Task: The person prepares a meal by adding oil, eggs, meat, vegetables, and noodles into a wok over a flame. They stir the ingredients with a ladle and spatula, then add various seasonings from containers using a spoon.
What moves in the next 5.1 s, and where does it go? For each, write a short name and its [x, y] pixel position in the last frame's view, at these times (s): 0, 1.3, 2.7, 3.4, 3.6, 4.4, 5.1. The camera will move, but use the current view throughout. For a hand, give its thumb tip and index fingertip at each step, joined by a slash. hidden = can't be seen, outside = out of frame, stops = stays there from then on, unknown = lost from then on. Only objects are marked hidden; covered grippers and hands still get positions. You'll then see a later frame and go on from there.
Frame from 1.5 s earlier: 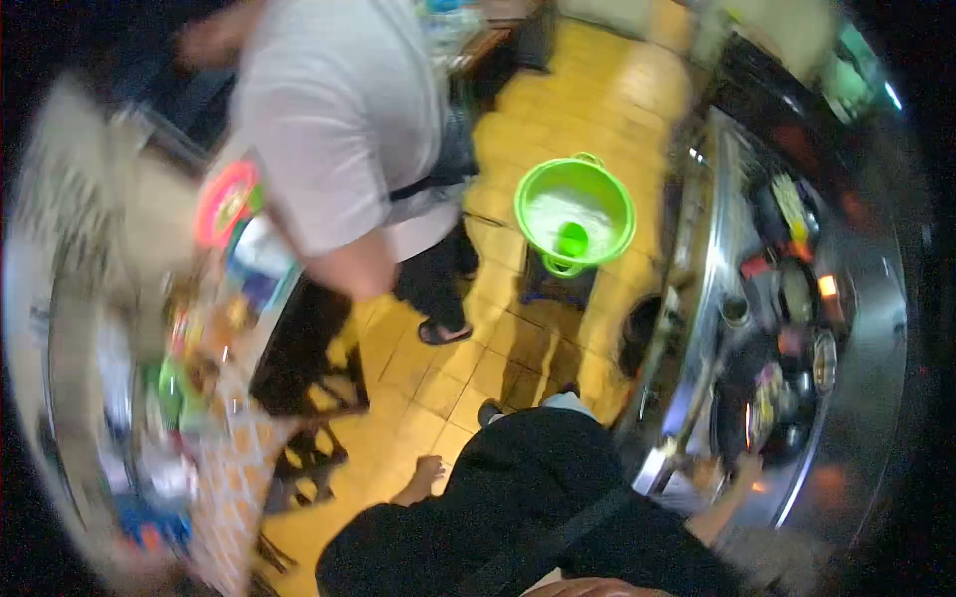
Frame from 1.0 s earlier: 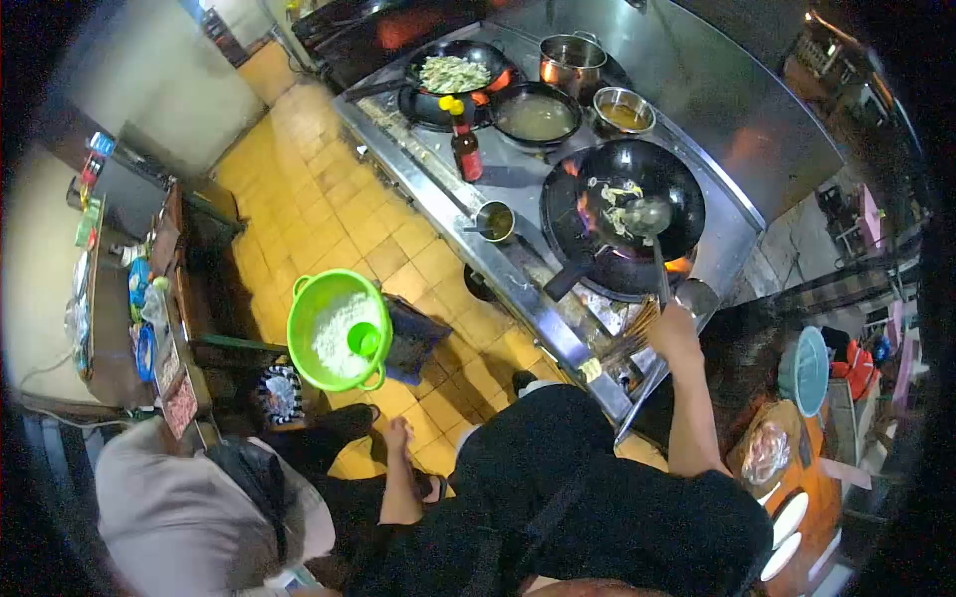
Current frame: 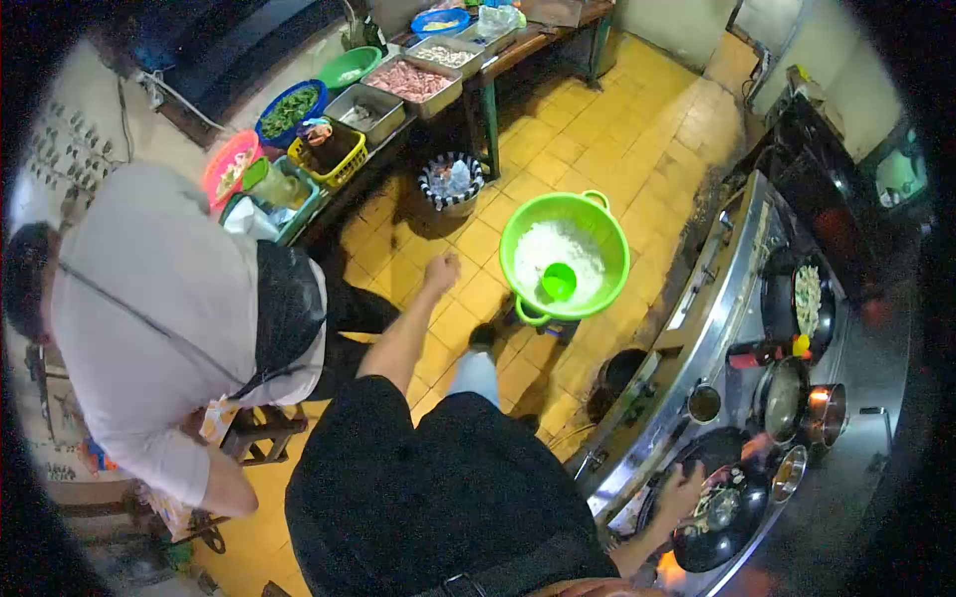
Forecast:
long metal ladle: hidden [717, 461] [689, 545] [696, 531] [697, 530] [675, 526] hidden
handful of pink meat slices: hidden [401, 81] [746, 489] [718, 534] stops
left hand: [459, 262]/[459, 261] [421, 76]/[420, 76] [764, 524]/[766, 515] [542, 280]/[537, 281] [541, 296]/[534, 298] [513, 295]/[510, 295] [324, 321]/[326, 324]
right hand: [678, 469]/[699, 463] [573, 428]/[589, 435] [641, 549]/[648, 554] [655, 543]/[660, 548] [657, 534]/[655, 538] [643, 533]/[649, 544] [523, 266]/[536, 248]

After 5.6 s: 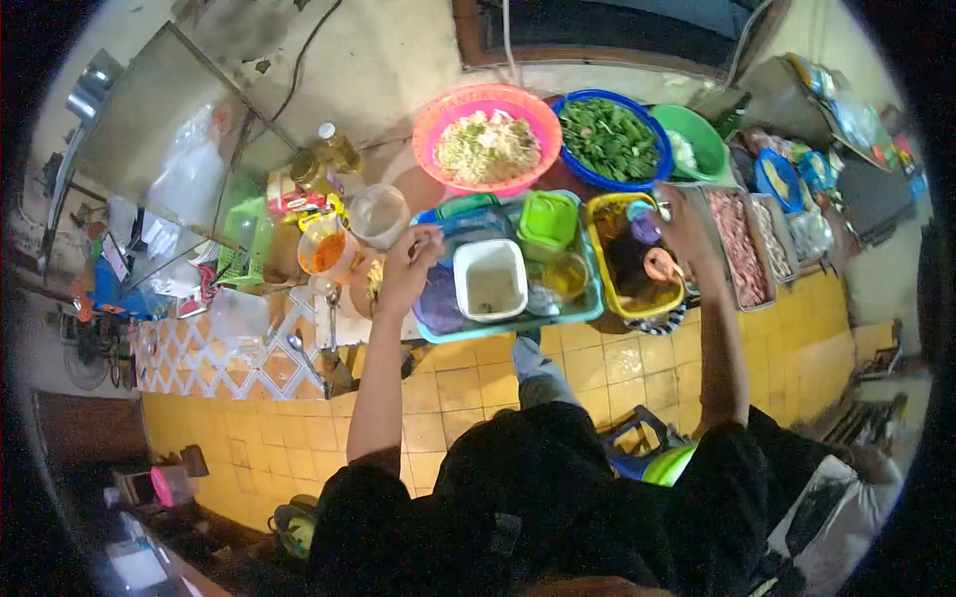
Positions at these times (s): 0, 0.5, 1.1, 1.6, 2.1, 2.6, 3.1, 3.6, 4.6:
handful of shredded cabbage: hidden [455, 151] [454, 156] [453, 144] [557, 297] [665, 507] outside outside outside
handful of leafy greens: [612, 146] [612, 146] [613, 140] [632, 134] [762, 261] outside outside outside outside
left hand: [437, 241]/[438, 232] [481, 173]/[459, 138] [464, 168]/[457, 139] [472, 149]/[450, 136] [461, 138]/[454, 136] [662, 290]/[661, 275] outside outside outside
right hand: [651, 213]/[660, 186] [609, 178]/[607, 164] [607, 148]/[602, 142] [632, 143]/[630, 123] [769, 267]/[766, 253] outside outside outside outside

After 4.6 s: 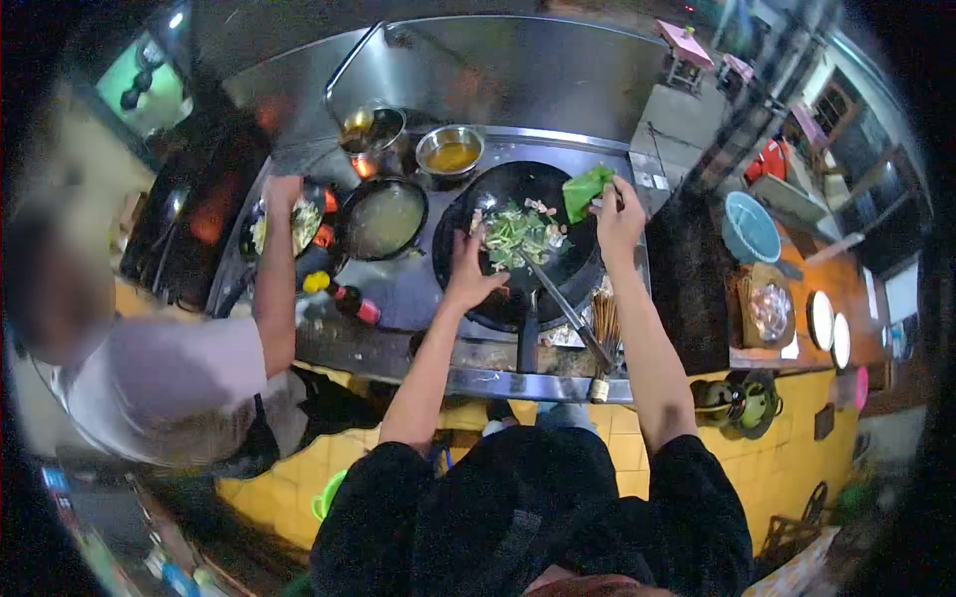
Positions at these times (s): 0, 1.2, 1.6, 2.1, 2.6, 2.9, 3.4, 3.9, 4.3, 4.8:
long metal ladle: [556, 294] [545, 279] [550, 298] [577, 309] [571, 315] [561, 278] [564, 318] [564, 318] hidden hidden
large black wok: [520, 231] [520, 231] [524, 223] [529, 264] [527, 253] [519, 239] [510, 239] stops
handful of leafy greens: [586, 193] [520, 235] [520, 235] [520, 235] [520, 235] [520, 235] [520, 235] [520, 235] hidden hidden
left hand: [504, 275]/[483, 231] [500, 412]/[488, 398] [549, 332]/[550, 340] [570, 380]/[569, 390] [557, 381]/[556, 387] [542, 339]/[539, 340] [491, 472]/[484, 471] [516, 559]/[517, 561] outside outside
right hand: [601, 189]/[601, 177] [588, 326]/[587, 317] [598, 341]/[589, 316] [634, 368]/[625, 336] [630, 378]/[622, 348] [599, 345]/[597, 321] [593, 336]/[581, 335] [571, 409]/[577, 413] [549, 407]/[556, 411] [452, 534]/[465, 530]

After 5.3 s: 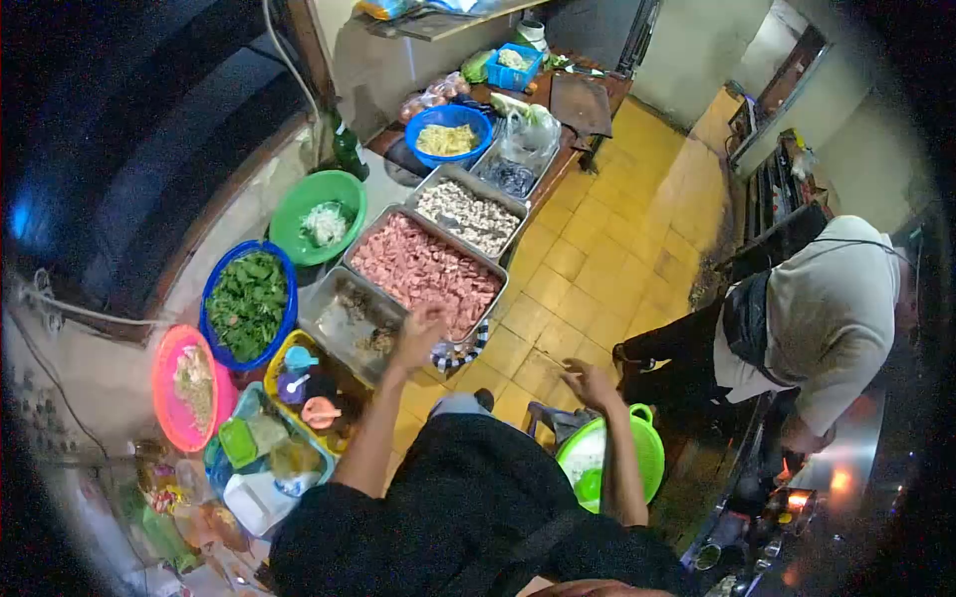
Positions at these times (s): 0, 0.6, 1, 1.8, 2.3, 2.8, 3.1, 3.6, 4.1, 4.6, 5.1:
bunch of yellow noodles: [447, 139] [447, 139] [447, 139] [452, 133] [448, 148] [460, 116] [461, 118] [452, 130] [462, 119] [466, 102] [458, 125]
left hand: [448, 319]/[446, 310] [462, 198]/[451, 194] [444, 198]/[435, 200] [482, 160]/[473, 166] [478, 153]/[469, 156] [462, 116]/[435, 106] [457, 133]/[438, 128] [446, 143]/[431, 131] [464, 132]/[436, 121] [459, 141]/[445, 135] [447, 140]/[434, 135]
right hand: [565, 376]/[567, 364] [555, 223]/[551, 209] [452, 148]/[436, 133] [445, 119]/[432, 121] [446, 140]/[433, 146] [460, 120]/[442, 115] [468, 106]/[453, 102] [472, 133]/[438, 132] [464, 113]/[447, 110] [470, 76]/[460, 70] [459, 114]/[434, 111]

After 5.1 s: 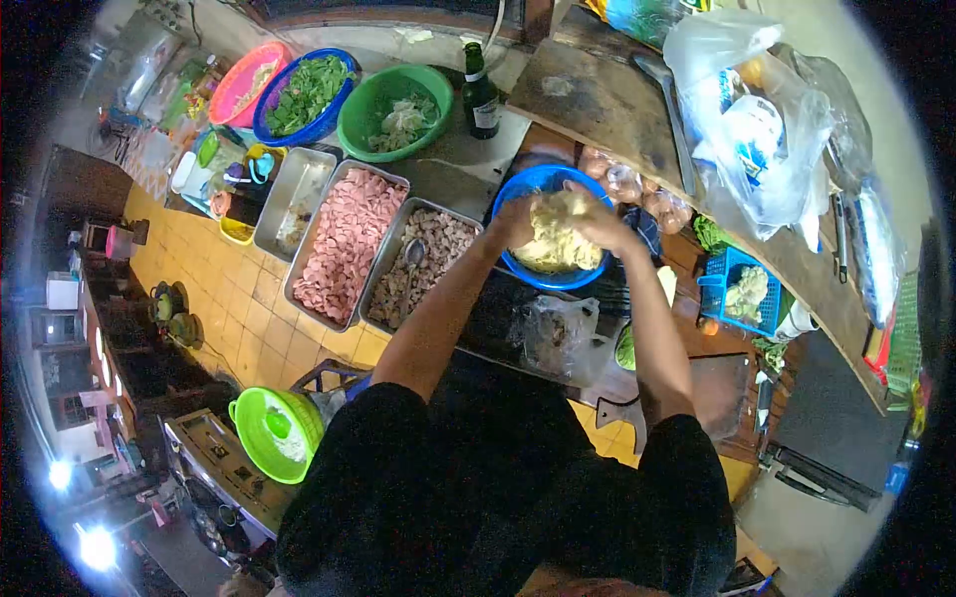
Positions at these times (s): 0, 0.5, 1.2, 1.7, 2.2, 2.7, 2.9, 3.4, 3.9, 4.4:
bunch of yellow noodles: [559, 230] [559, 231] [636, 229] [653, 229] [538, 255] [191, 341] [170, 342] [129, 329] [121, 404] [139, 494]
left hand: [535, 221]/[542, 201] [538, 233]/[540, 199] [555, 245]/[557, 211] [565, 245]/[568, 234] [452, 254]/[483, 247] [161, 363]/[170, 334] [151, 359]/[155, 341] [126, 337]/[128, 334] [117, 405]/[121, 409] [145, 505]/[146, 502]
right hand: [561, 225]/[567, 187] [562, 226]/[567, 204] [657, 208]/[653, 194] [673, 218]/[653, 193] [543, 253]/[534, 228] [181, 310]/[185, 314] [160, 304]/[165, 316] [122, 306]/[125, 323] [122, 397]/[125, 400] [143, 492]/[143, 495]

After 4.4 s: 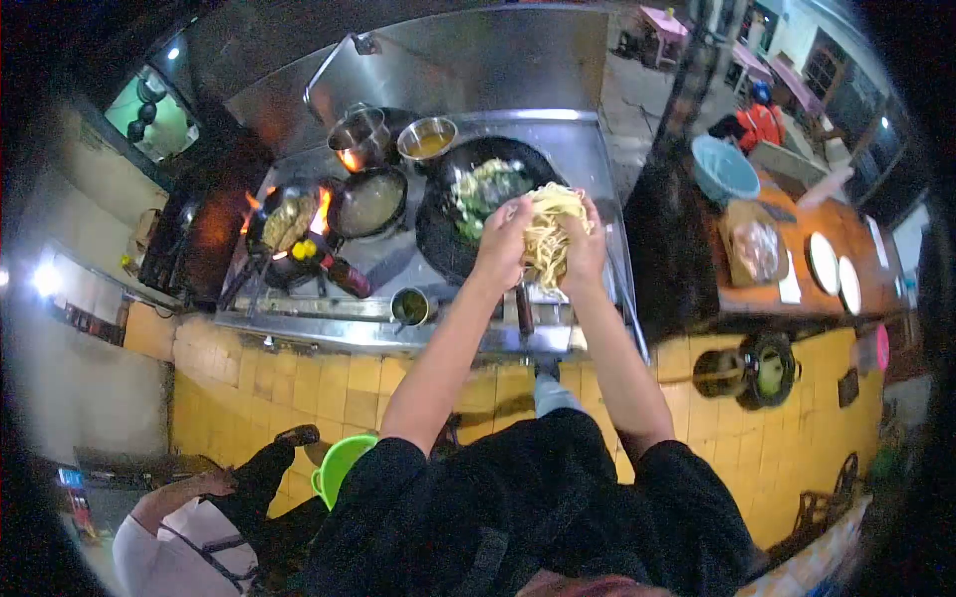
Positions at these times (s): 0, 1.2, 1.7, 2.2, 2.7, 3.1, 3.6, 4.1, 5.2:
long metal ladle: [520, 287] [520, 287] [520, 287] [520, 287] [520, 287] [520, 287] [520, 287] [520, 287] [528, 209]
bunch of yellow noodles: [550, 231] [483, 199] [485, 197] [488, 196] [486, 184] [486, 195] stops
left hand: [527, 205]/[538, 208] [475, 158]/[473, 150] [468, 144]/[470, 148] [475, 161]/[476, 158] [455, 199]/[451, 204] [467, 163]/[465, 165] [463, 150]/[451, 145] [461, 185]/[458, 177] [459, 331]/[456, 328]
right hand: [563, 223]/[572, 200] [478, 150]/[476, 148] [478, 164]/[478, 158] [486, 147]/[488, 149] [506, 45]/[497, 42] [498, 161]/[498, 149] [493, 124]/[492, 121] [500, 152]/[505, 147] [560, 275]/[563, 250]

